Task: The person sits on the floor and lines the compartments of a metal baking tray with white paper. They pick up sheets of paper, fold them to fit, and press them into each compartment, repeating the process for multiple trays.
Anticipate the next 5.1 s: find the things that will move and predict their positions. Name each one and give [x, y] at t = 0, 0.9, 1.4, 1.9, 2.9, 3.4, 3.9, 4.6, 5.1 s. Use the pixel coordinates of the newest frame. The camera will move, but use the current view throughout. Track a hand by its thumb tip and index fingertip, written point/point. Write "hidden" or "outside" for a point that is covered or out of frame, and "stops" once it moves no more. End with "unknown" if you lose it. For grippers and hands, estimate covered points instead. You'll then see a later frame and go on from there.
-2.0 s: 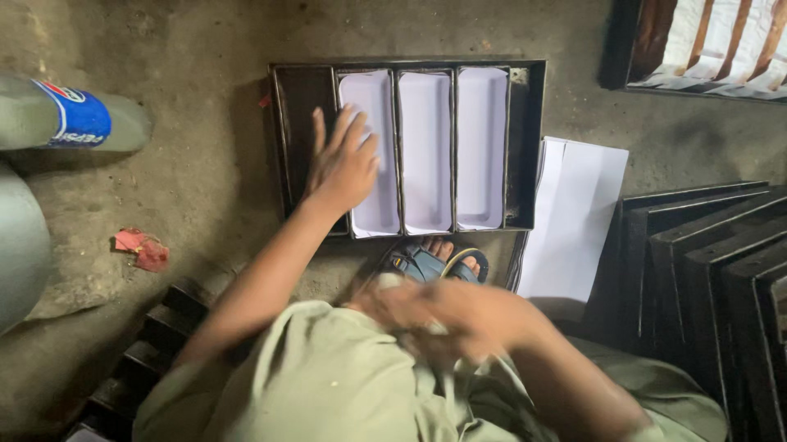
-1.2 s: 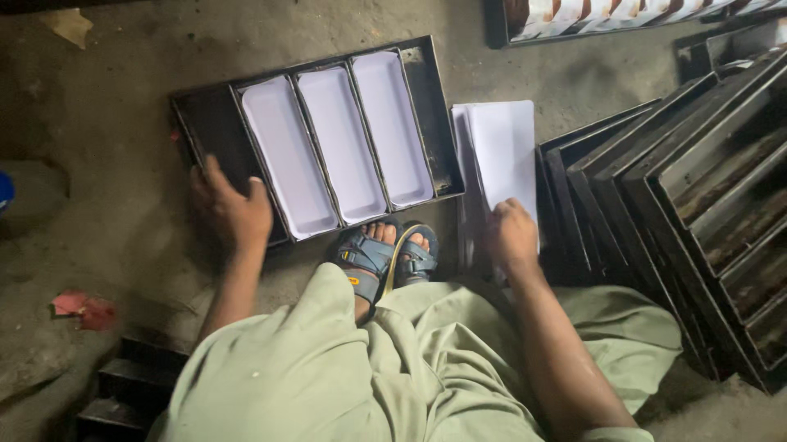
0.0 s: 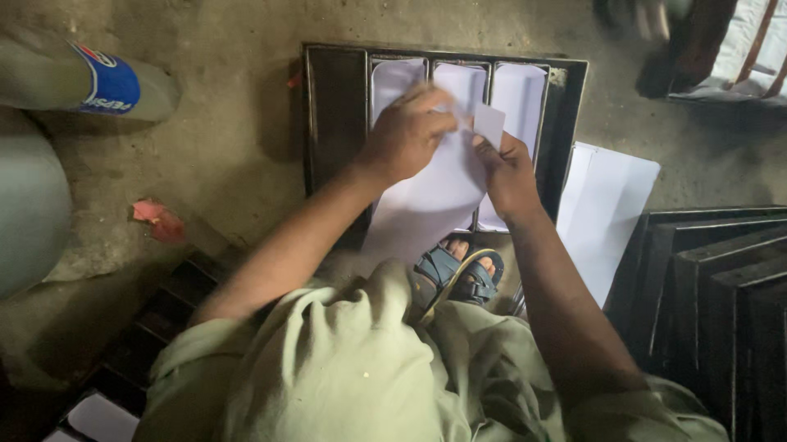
dark metal baking tray with four compartments: outside outside outside outside outside outside outside [597, 222] [453, 155]
white paper sheet: [428, 196] [334, 151] [332, 151] [336, 130] [341, 134] [344, 98] [344, 98] [344, 98] hidden
left hand: [438, 127]/[447, 118] [335, 44]/[330, 29] [303, 235]/[303, 230] [331, 212]/[318, 211] [342, 162]/[341, 134] outside outside [340, 165]/[367, 112] [302, 225]/[291, 183]
right hand: [475, 140]/[461, 135] [375, 272]/[365, 218] [359, 238]/[341, 222] [340, 245]/[349, 212] [441, 294]/[448, 256] [520, 395]/[558, 356] [595, 381]/[591, 360] outside/[758, 396] [572, 244]/[590, 214]

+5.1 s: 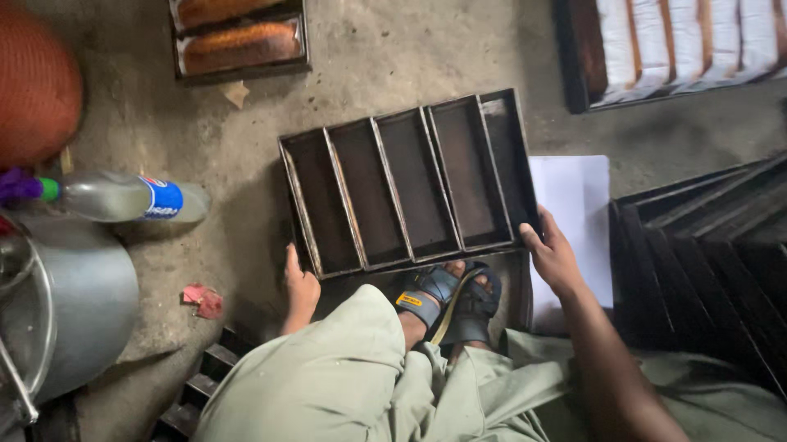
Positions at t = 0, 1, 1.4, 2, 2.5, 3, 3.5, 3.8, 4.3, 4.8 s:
white paper sheet: [575, 231] [575, 231] [575, 231] [579, 222] [491, 227] [493, 230] [487, 202] [474, 198] [476, 179] [478, 194]
left hand: [304, 266]/[290, 233] [347, 237]/[332, 212] [352, 242]/[343, 200] [471, 250]/[485, 215] [478, 162]/[483, 158] [493, 156]/[506, 146] [466, 101]/[470, 108] [463, 103]/[470, 90] [475, 237]/[466, 236] [473, 151]/[474, 136]
right hand: [519, 225]/[530, 199] [461, 430]/[441, 386] [581, 281]/[584, 284] [566, 264]/[579, 267] [503, 211]/[527, 187] [534, 182]/[525, 171] [529, 230]/[548, 179] [522, 271]/[526, 221] [506, 263]/[496, 249] [469, 284]/[469, 257]

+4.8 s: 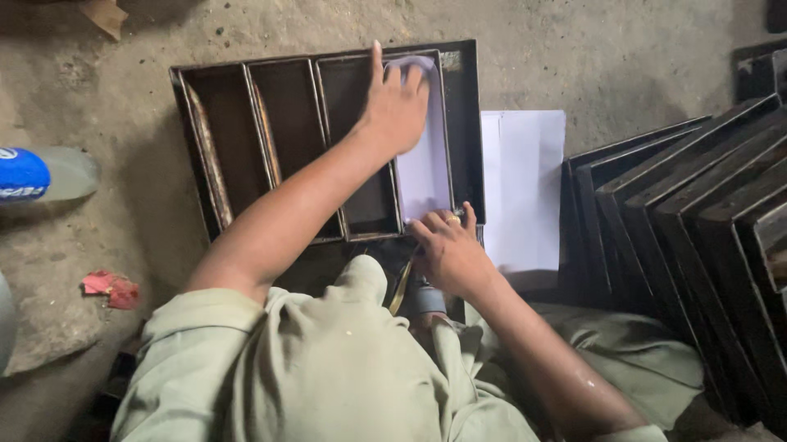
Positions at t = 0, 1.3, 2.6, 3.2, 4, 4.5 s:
white paper sheet: [424, 160] [414, 131] stops
white paper sheet: [523, 188] [526, 183] [405, 202] [365, 167] [346, 154] [344, 134]
left hand: [419, 106]/[420, 88] [429, 243]/[414, 218] [396, 114]/[402, 107] [344, 48]/[345, 46] [357, 207]/[346, 210] [373, 212]/[354, 207]
right hand: [416, 256]/[416, 228] [506, 232]/[512, 236] [447, 137]/[431, 122] [411, 217]/[420, 162] [406, 235]/[388, 220] [375, 248]/[383, 225]

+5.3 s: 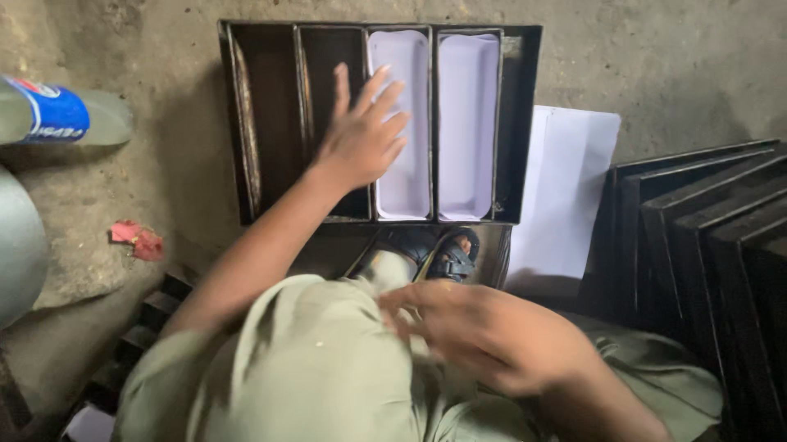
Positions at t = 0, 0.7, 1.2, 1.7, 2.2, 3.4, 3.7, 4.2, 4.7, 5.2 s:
white paper sheet: [563, 190] [559, 186] [568, 191] [521, 186] [412, 161] [352, 141] [347, 133] [348, 123] [353, 142] [350, 143]
left hand: [402, 142]/[398, 118] [228, 137]/[234, 135] [331, 144]/[325, 108] [445, 184]/[449, 134] [384, 88]/[387, 78] [319, 76]/[329, 46] [342, 213]/[336, 207] [356, 163]/[345, 160] [353, 90]/[351, 75] [346, 101]/[346, 81]
right hand: [453, 360]/[421, 339] [524, 235]/[531, 235] [547, 227]/[560, 236] [469, 225]/[471, 223] [459, 105]/[448, 97] [415, 226]/[407, 176] [395, 223]/[374, 214] [363, 239]/[364, 206] [364, 239]/[343, 204] outside

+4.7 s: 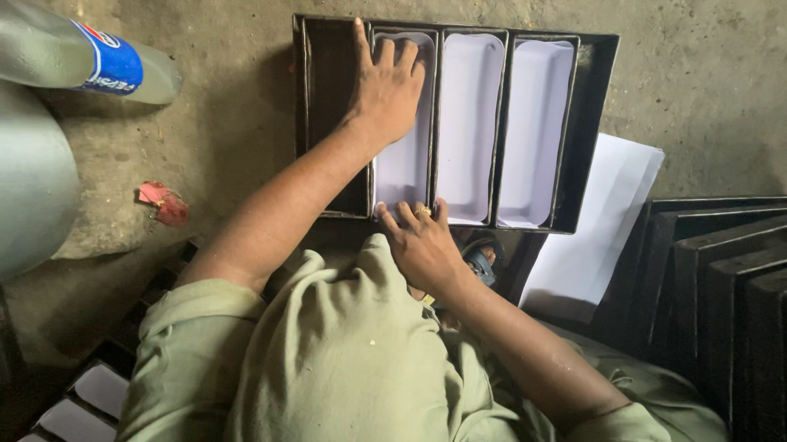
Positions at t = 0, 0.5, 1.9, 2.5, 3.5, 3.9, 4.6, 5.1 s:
white paper sheet: [403, 141] [396, 141] [405, 116] stops
white paper sheet: [594, 221] [594, 221] [456, 166] [448, 170] [336, 136] [333, 131] [336, 112] [345, 139]
left hand: [408, 89]/[408, 73] [398, 98]/[401, 79] [442, 116]/[448, 108] [439, 86]/[441, 82] [330, 13]/outside [276, 204]/[312, 191] [338, 146]/[337, 138] [347, 85]/[356, 54]
right hand: [399, 238]/[382, 201] outside [523, 144]/[544, 139] [503, 105]/[487, 77] [374, 253]/[396, 182] [379, 234]/[348, 208] [338, 222]/[343, 185] [342, 242]/[337, 202]

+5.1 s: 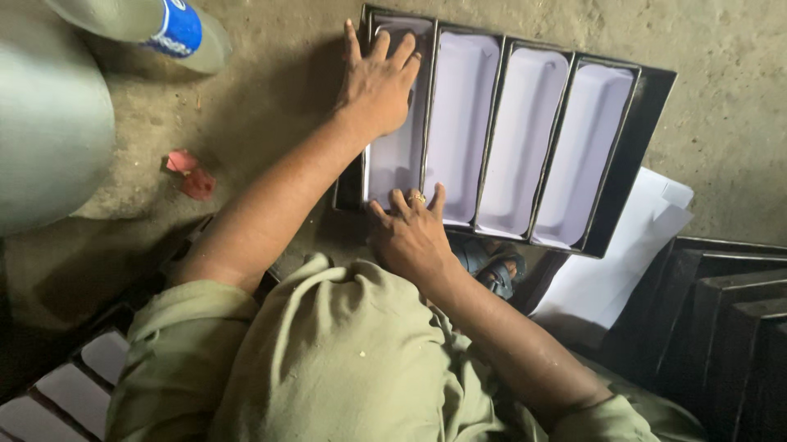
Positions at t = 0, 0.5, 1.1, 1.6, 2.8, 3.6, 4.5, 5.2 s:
dark metal baking tray with four compartments: hidden hidden outside outside [519, 146] [528, 154] [523, 142] [527, 146]
white paper sheet: [396, 138] [399, 118] [463, 154] [463, 154] hidden hidden hidden hidden
white paper sheet: [609, 264] [609, 264] [609, 264] [609, 264] [609, 264] [609, 264] [609, 264] [626, 255]
left hand: [401, 84]/[415, 54] [376, 130]/[367, 85] outside outside [327, 182]/[325, 152] [326, 116]/[326, 91] [406, 157]/[398, 119] [559, 266]/[587, 228]
right hand: [372, 239]/[373, 199] [477, 287]/[483, 265] [524, 391]/[535, 376] [607, 429]/[598, 406] [669, 254]/[644, 231] [639, 236]/[643, 223] [696, 360]/[707, 334] [621, 271]/[626, 273]

